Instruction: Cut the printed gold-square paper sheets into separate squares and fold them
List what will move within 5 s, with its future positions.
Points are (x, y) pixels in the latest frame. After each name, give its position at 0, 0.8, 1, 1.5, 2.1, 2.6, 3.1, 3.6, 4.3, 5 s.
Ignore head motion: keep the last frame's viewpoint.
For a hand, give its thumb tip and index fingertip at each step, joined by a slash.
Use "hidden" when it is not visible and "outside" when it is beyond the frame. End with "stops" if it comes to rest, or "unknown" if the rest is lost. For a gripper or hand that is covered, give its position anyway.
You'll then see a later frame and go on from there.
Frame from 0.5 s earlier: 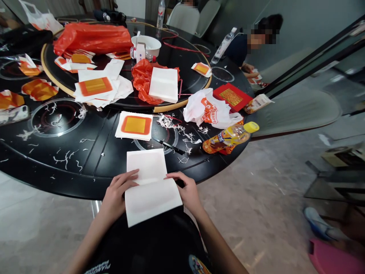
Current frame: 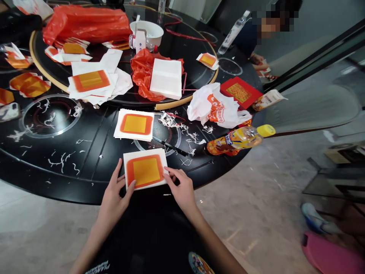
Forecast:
white paper stack with gold square and orange border: (146, 170) (147, 169) (147, 170) (147, 167) (147, 168) (140, 182) (134, 169) (135, 170) (141, 172) (137, 178)
slim black utility knife: (173, 148) (173, 148) (173, 148) (173, 148) (173, 148) (173, 148) (177, 145) (186, 153) (174, 155) (177, 163)
left hand: (133, 181)/(135, 179) (133, 179)/(126, 190) (133, 179)/(125, 188) (155, 199)/(156, 179) (138, 198)/(141, 183) (118, 198)/(130, 196) (124, 150)/(131, 150) (149, 158)/(149, 151) (155, 165)/(162, 153) (157, 187)/(162, 165)
right hand: (166, 173)/(163, 169) (167, 175)/(161, 168) (167, 175)/(162, 168) (169, 175)/(164, 167) (163, 197)/(165, 179) (163, 182)/(160, 171) (173, 142)/(171, 140) (187, 154)/(182, 152) (172, 159)/(167, 155) (173, 164)/(168, 163)

